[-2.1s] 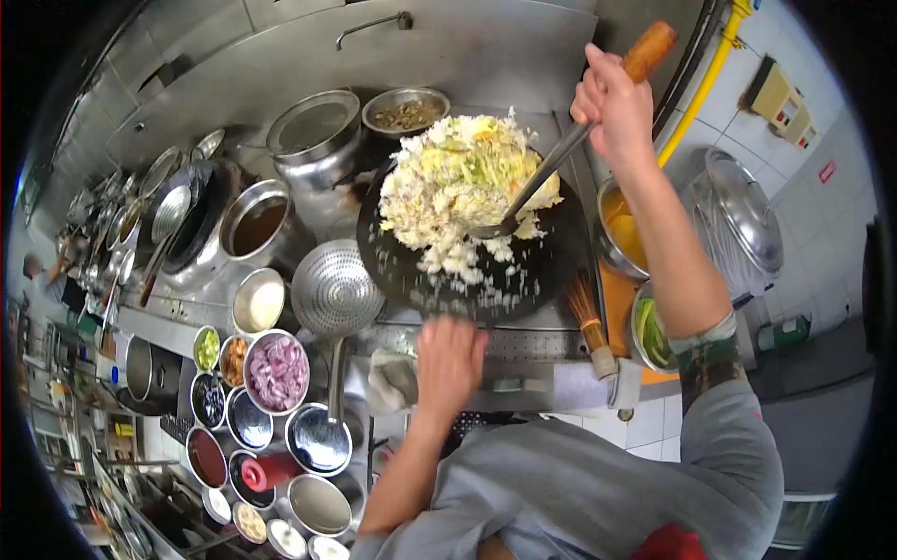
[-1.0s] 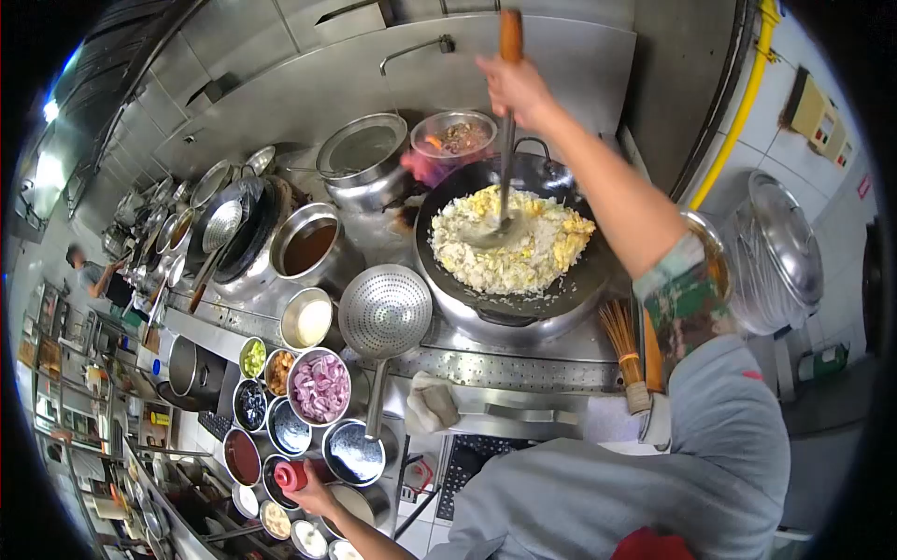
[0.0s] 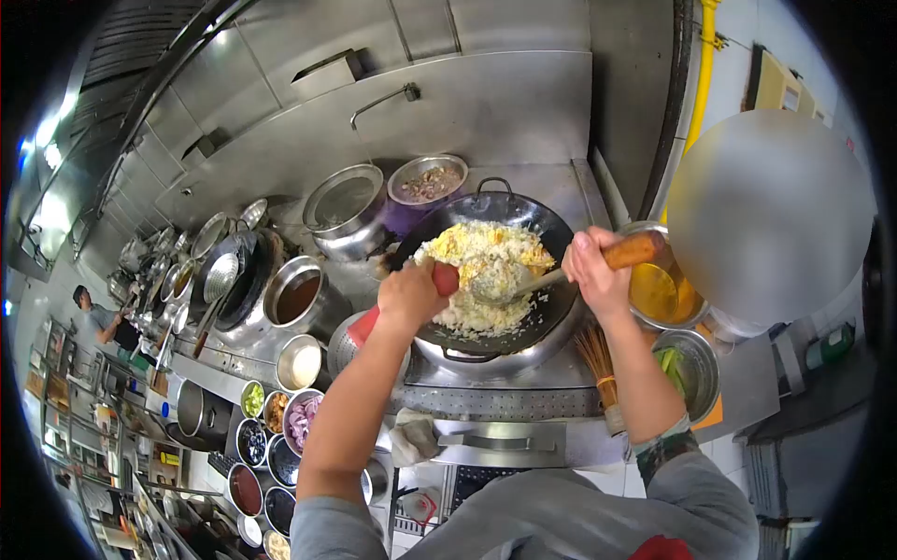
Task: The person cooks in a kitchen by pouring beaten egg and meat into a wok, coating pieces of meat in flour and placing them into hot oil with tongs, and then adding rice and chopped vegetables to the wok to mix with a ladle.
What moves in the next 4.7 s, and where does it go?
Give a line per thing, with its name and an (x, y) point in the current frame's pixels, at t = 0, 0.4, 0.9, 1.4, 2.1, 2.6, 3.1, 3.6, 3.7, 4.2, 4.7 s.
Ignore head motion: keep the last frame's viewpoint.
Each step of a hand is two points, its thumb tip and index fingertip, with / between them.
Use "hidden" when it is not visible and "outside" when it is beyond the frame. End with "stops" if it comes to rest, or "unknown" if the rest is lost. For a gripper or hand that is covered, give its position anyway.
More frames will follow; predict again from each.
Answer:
black wok of fried rice: (486, 274) (486, 274) (486, 274) (486, 274) (486, 274) (486, 274) (488, 285) (484, 280) (480, 308) (478, 277) (478, 277)
metal ladle with wooden handle: (554, 277) (588, 274) (572, 280) (541, 288) (478, 239) (526, 206) (518, 227) (495, 241) (521, 239) (502, 217) (465, 191)
red squeeze bottle: (399, 304) (363, 317) (361, 308) (371, 336) (270, 482) (297, 499) stops
left hand: (440, 299)/(427, 270) (410, 305)/(396, 283) (408, 296)/(395, 269) (415, 324)/(402, 297) (277, 485)/(246, 489) (439, 403)/(402, 376) (493, 388)/(482, 388) (477, 408)/(468, 407) (474, 419)/(465, 418) (435, 402)/(436, 368) (416, 488)/(429, 468)
right hand: (581, 234)/(593, 266) (613, 248)/(619, 278) (598, 252)/(610, 282) (567, 254)/(580, 280) (460, 187)/(458, 190) (489, 145)/(485, 143) (493, 119)/(500, 131) (472, 155)/(495, 181) (499, 150)/(524, 184) (484, 137)/(505, 157) (435, 105)/(447, 123)

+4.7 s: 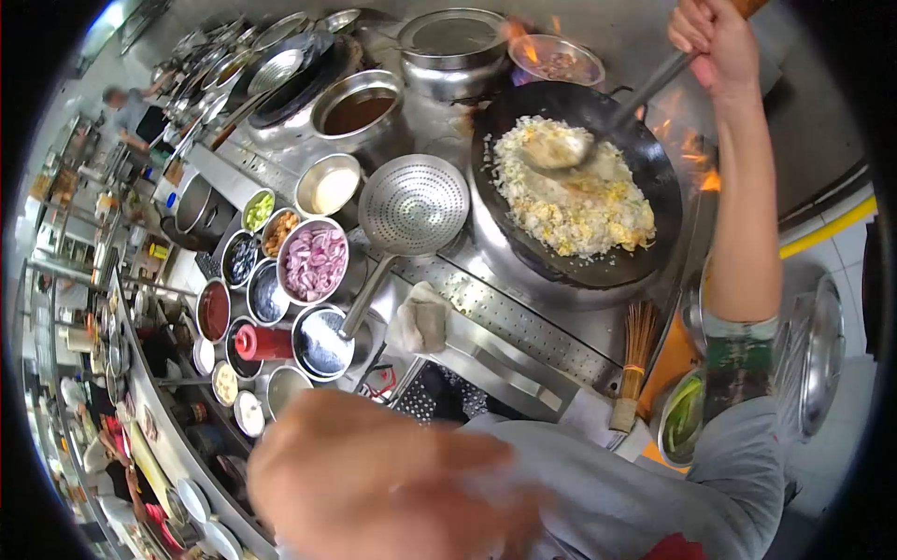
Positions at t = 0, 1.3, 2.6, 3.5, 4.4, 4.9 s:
metal ladle with wooden handle: (645, 92) (691, 135) outside hidden hidden hidden
left hand: (463, 482)/(504, 469) (415, 452)/(393, 441) (297, 535)/(295, 530) (152, 427)/(153, 421) (113, 308)/(115, 305) (110, 254)/(111, 251)
right hand: outside/(688, 15) (742, 69)/(740, 77) (104, 486)/(101, 484) (121, 318)/(124, 313) (121, 261)/(124, 259) (145, 149)/(147, 148)

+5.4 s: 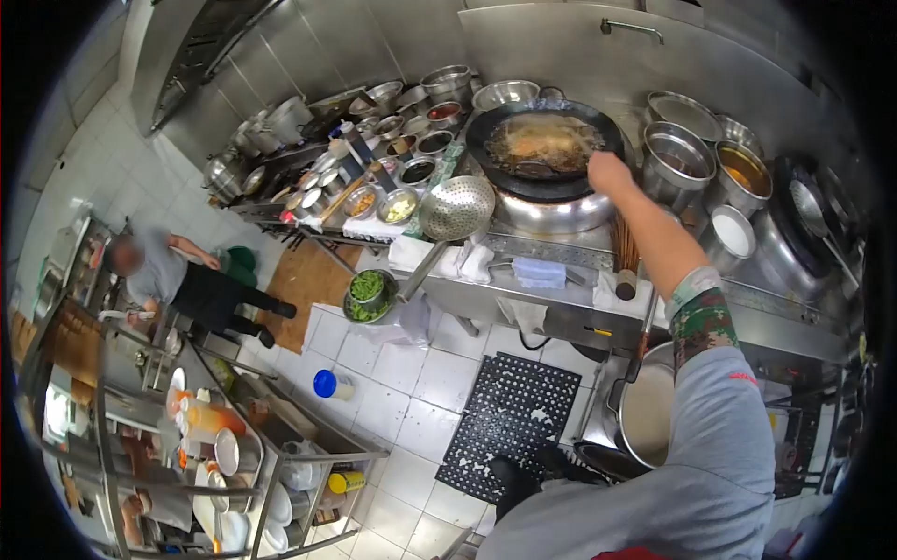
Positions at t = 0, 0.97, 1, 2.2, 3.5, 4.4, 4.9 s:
wire mesh skimmer: (584, 148) (570, 116) (571, 115) (559, 126) hidden hidden hidden

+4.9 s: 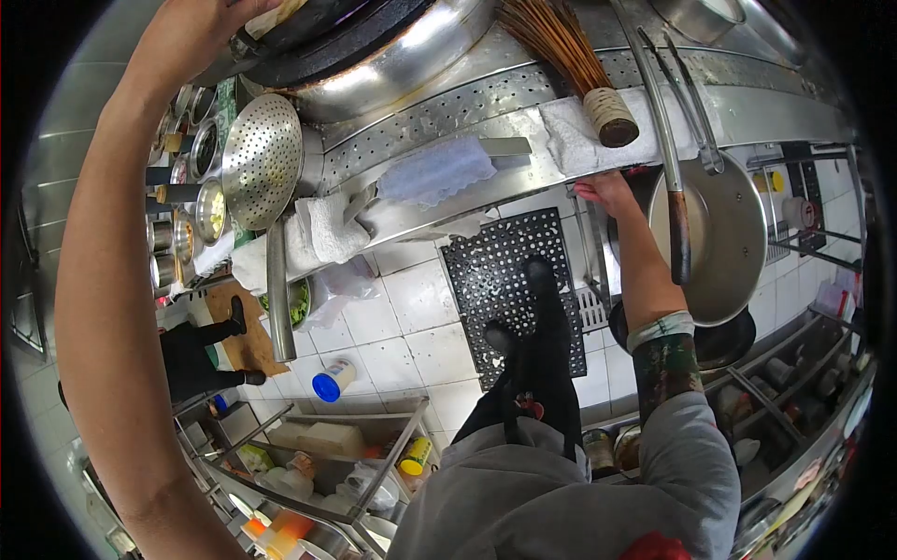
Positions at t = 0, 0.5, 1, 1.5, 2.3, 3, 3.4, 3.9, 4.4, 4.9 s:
left hand: outside outside outside (281, 15)/(273, 6) outside/(297, 12) (520, 449)/(518, 415) (629, 501)/(645, 473) (750, 478)/(761, 452) (847, 387)/(849, 371) unknown
right hand: (579, 173)/(578, 172) (579, 172)/(579, 171) (579, 174)/(578, 172) (559, 227)/(556, 226) (573, 406)/(576, 375) (655, 467)/(656, 446) (718, 502)/(722, 483) (808, 469)/(810, 455) unknown

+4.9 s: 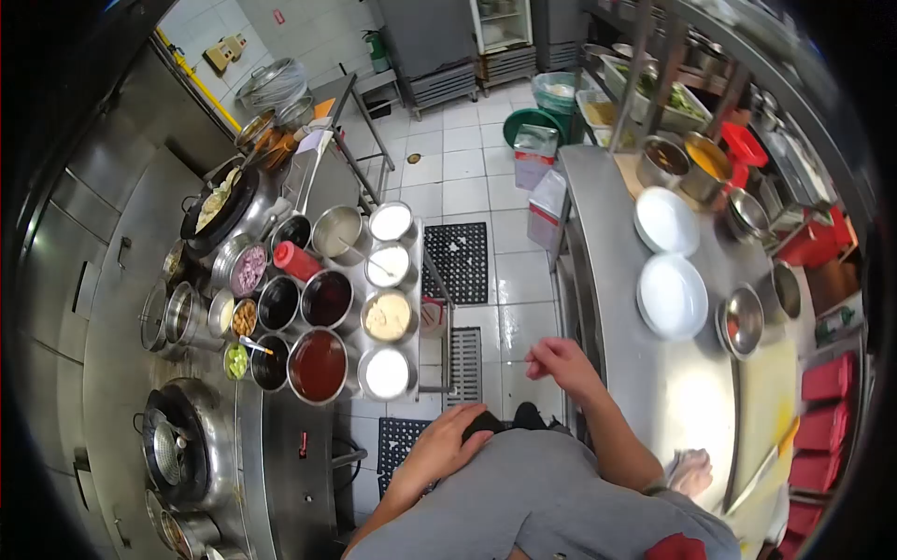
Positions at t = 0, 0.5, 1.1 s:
left hand: (487, 436)/(482, 410) (450, 202)/(446, 198) (388, 147)/(390, 150)
right hand: (536, 346)/(528, 352) (489, 160)/(487, 161) (460, 134)/(460, 137)

